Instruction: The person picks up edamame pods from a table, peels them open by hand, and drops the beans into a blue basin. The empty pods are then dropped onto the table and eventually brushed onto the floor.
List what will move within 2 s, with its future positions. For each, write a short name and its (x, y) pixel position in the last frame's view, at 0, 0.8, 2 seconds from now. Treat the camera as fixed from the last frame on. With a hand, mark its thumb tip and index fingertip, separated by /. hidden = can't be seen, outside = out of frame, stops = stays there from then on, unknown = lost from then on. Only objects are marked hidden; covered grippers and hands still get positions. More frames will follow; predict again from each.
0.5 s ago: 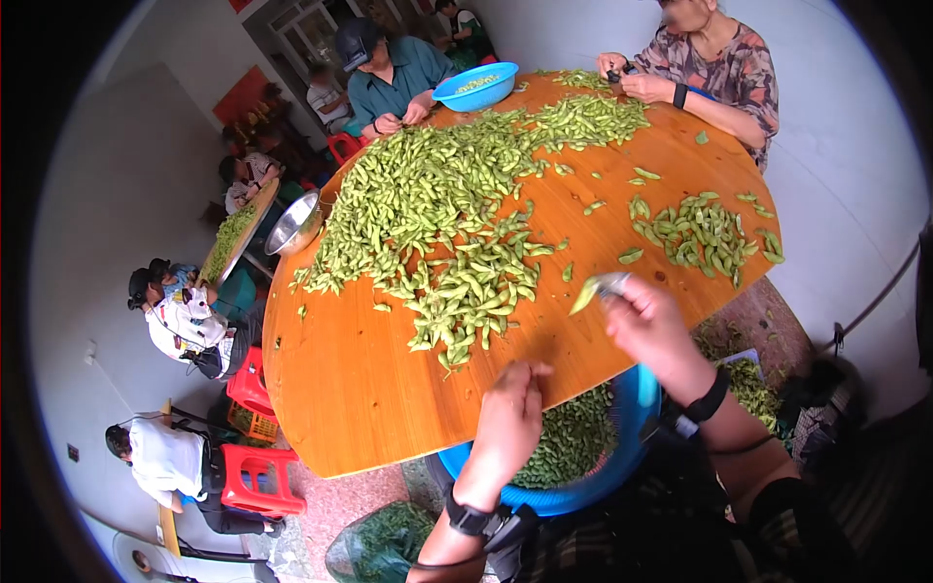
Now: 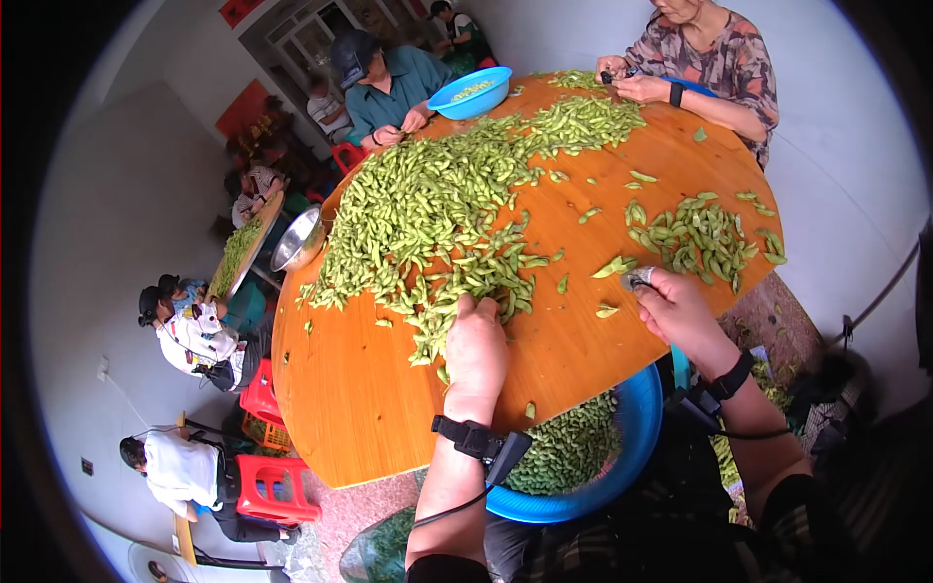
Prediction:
left hand: (492, 323)/(491, 313) (542, 371)/(534, 343) (517, 360)/(530, 353)
right hand: (638, 289)/(630, 293) (559, 374)/(552, 380) (552, 371)/(539, 361)

